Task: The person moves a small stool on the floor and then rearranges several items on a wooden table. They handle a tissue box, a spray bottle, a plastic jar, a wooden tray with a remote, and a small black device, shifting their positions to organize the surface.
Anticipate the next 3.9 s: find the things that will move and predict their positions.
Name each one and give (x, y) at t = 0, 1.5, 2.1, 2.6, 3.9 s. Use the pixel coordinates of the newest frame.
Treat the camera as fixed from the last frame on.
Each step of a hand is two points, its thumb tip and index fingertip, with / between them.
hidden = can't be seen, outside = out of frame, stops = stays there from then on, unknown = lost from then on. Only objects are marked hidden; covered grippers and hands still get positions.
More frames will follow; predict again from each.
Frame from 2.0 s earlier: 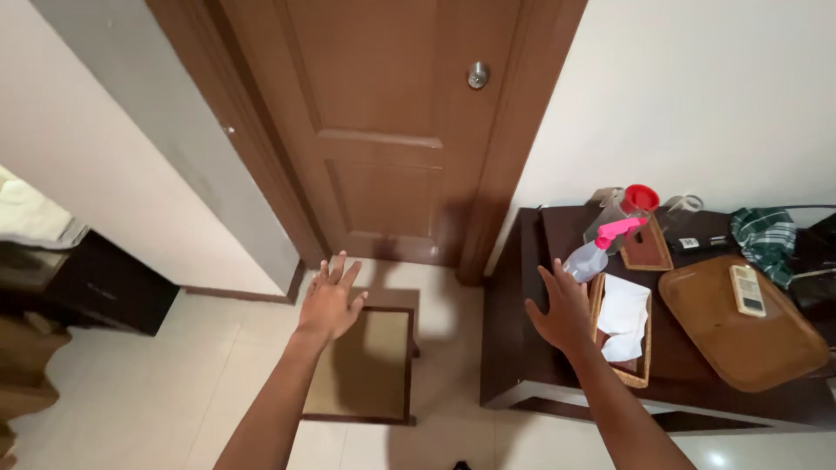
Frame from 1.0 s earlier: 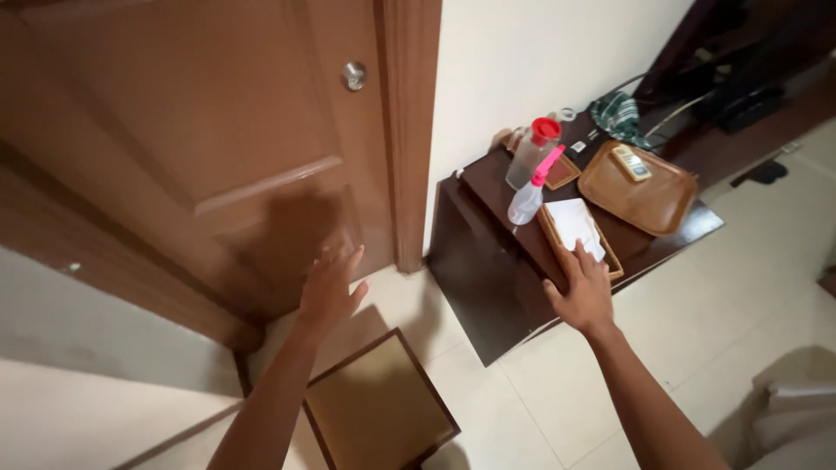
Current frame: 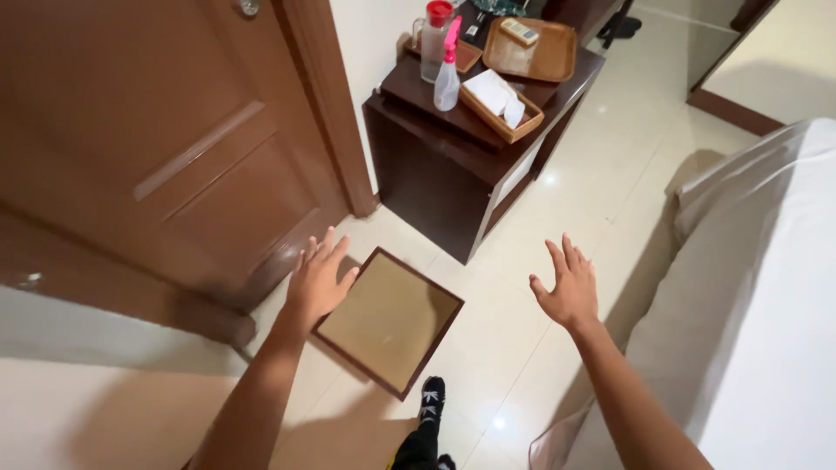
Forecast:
small wooden stool with tan cushion: (388, 321) (397, 307) (405, 302) (410, 286) (410, 282)
left hand: (354, 271)/(345, 235) (353, 371)/(363, 321) (363, 361)/(371, 314) (366, 340)/(378, 292) (381, 334)/(383, 279)
right hand: (533, 278)/(550, 241) (379, 378)/(406, 338) (386, 372)/(415, 334) (388, 352)/(419, 313) (395, 341)/(427, 305)

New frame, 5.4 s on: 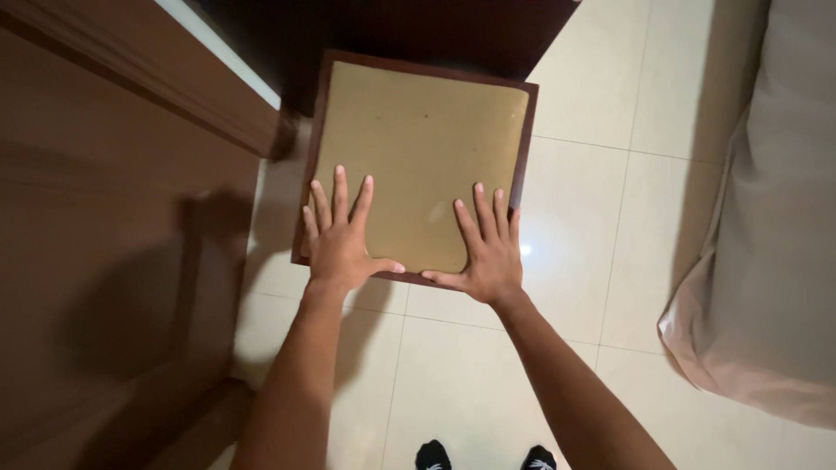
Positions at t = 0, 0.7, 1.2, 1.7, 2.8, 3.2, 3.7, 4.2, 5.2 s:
small wooden stool with tan cushion: (418, 168) (415, 160) (409, 172) (436, 186) stops
left hand: (399, 273)/(367, 178) (399, 264)/(363, 172) (390, 270)/(358, 183) (379, 274)/(352, 210) unknown
right hand: (424, 276)/(461, 201) (423, 265)/(459, 191) (413, 278)/(451, 203) (440, 273)/(461, 208) outside unknown

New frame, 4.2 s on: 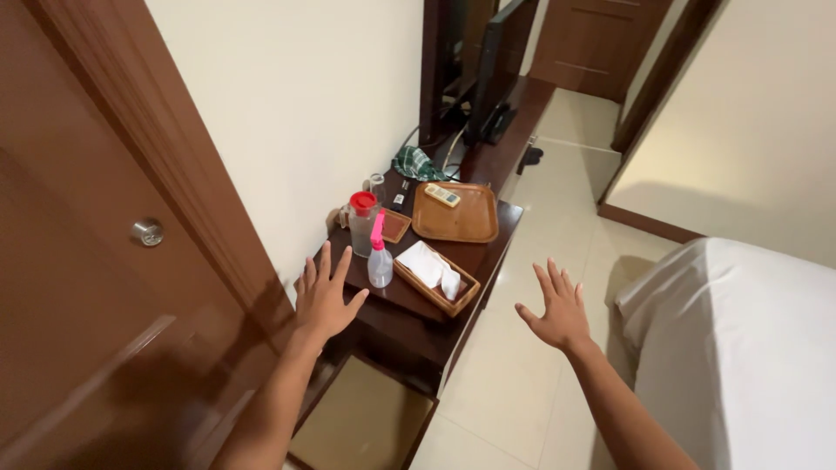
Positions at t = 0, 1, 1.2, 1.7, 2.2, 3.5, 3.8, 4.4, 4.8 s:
left hand: (364, 293)/(348, 247) (423, 223)/(407, 188) (429, 219)/(413, 185) (433, 216)/(409, 190) (412, 211)/(388, 190) (415, 206)/(388, 202) (407, 208)/(379, 208) (392, 207)/(368, 214) (379, 213)/(359, 222)
right hand: (518, 306)/(537, 264) (512, 222)/(519, 187) (506, 216)/(506, 183) (470, 200)/(462, 170) (430, 189)/(419, 161) (412, 175)/(390, 162) (403, 178)/(382, 169) (383, 190)/(365, 189) (371, 204)/(356, 206)

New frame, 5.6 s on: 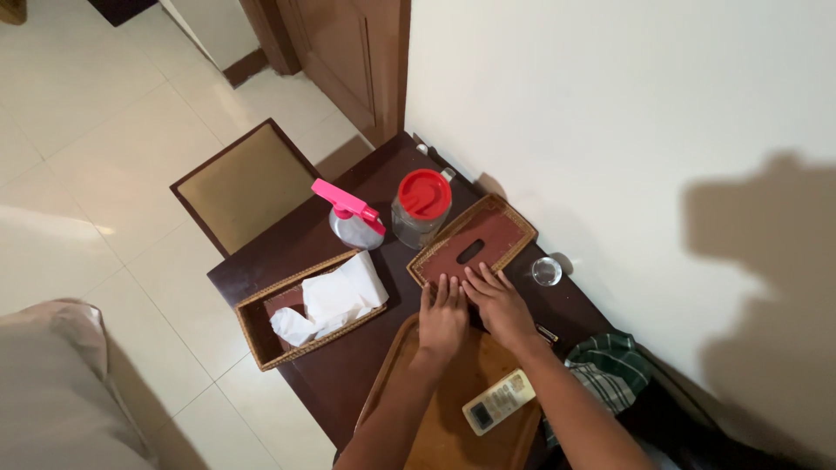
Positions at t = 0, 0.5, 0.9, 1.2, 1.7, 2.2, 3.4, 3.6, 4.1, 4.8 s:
slotted wicker tissue box lid: (472, 249) (466, 271) (429, 318) (418, 337) (429, 339) (422, 337) stops
white tissues: (332, 299) (332, 299) (332, 299) (332, 299) (332, 299) (332, 299) (311, 300) stops
left hand: (458, 310)/(458, 284) (448, 331)/(452, 308) (401, 387)/(401, 366) (380, 403)/(382, 381) (396, 413)/(405, 388) (365, 394)/(364, 367) (269, 338)/(271, 332) (274, 342)/(270, 329) (292, 363)/(280, 327) (329, 381)/(321, 341)
right hand: (483, 302)/(465, 281) (473, 317)/(466, 290) (444, 355)/(432, 334) (427, 377)/(413, 357) (440, 391)/(435, 367) (411, 386)/(414, 349) (309, 331)/(299, 311) (308, 339)/(298, 310) (296, 354)/(291, 318) (351, 361)/(357, 322)

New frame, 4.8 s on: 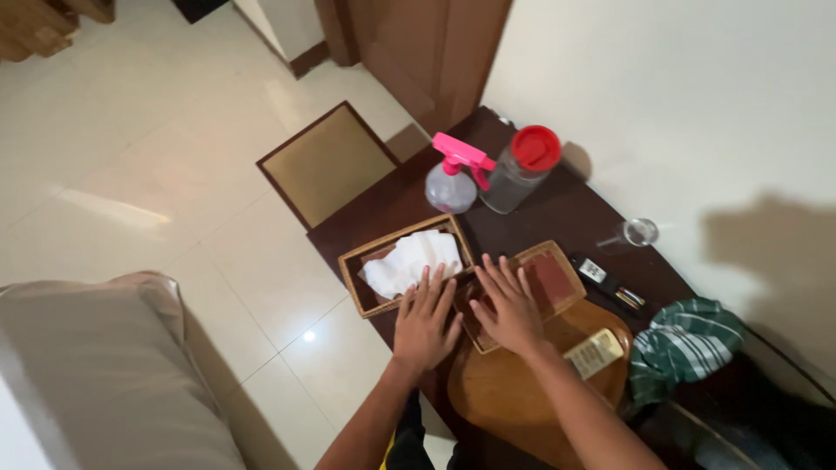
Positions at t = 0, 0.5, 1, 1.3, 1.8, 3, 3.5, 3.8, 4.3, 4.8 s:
slotted wicker tissue box lid: (525, 295) (522, 296) (521, 290) (532, 291) (543, 300) (501, 292) (417, 292) (395, 274) (391, 258) (395, 258)
left hand: (458, 315)/(451, 278) (545, 356)/(533, 302) (525, 338)/(533, 310) (528, 337)/(541, 306) (540, 338)/(549, 308) (480, 328)/(489, 301) (388, 312)/(391, 297) (362, 279)/(363, 262) (351, 233)/(351, 220) (354, 238)/(349, 219)
right hand: (473, 301)/(478, 265) (551, 339)/(558, 291) (564, 323)/(559, 302) (578, 319)/(572, 299) (583, 318)/(578, 296) (527, 303)/(521, 286) (432, 294)/(423, 276) (403, 264)/(395, 246) (389, 223)/(386, 212) (386, 221)/(385, 205)

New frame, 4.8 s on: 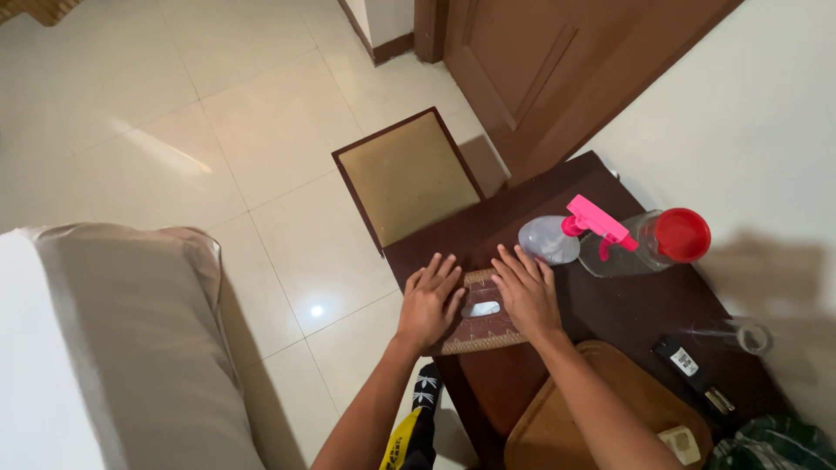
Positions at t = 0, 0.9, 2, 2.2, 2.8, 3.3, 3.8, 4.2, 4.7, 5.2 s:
slotted wicker tissue box lid: (483, 309) (491, 311) (498, 307) (497, 306) (496, 304) (496, 302) (498, 294) (498, 295) (517, 299) (535, 294)
white tissues: (485, 308) (485, 308) (485, 308) (485, 308) (485, 308) (485, 308) (485, 308) (493, 288) (511, 292) (527, 291)
left hand: (460, 291)/(457, 268) (454, 370)/(451, 287) (478, 327)/(459, 279) (477, 324)/(458, 278) (483, 319)/(460, 270) (482, 309)/(455, 265) (486, 305)/(461, 255) (481, 340)/(459, 270) (498, 343)/(481, 270) (516, 337)/(501, 265)
right hand: (495, 279)/(496, 260) (499, 356)/(513, 287) (496, 323)/(522, 283) (495, 323)/(522, 282) (505, 315)/(532, 279) (508, 316)/(543, 283) (510, 309)/(547, 275) (493, 326)/(546, 277) (509, 336)/(561, 285) (526, 331)/(581, 283)

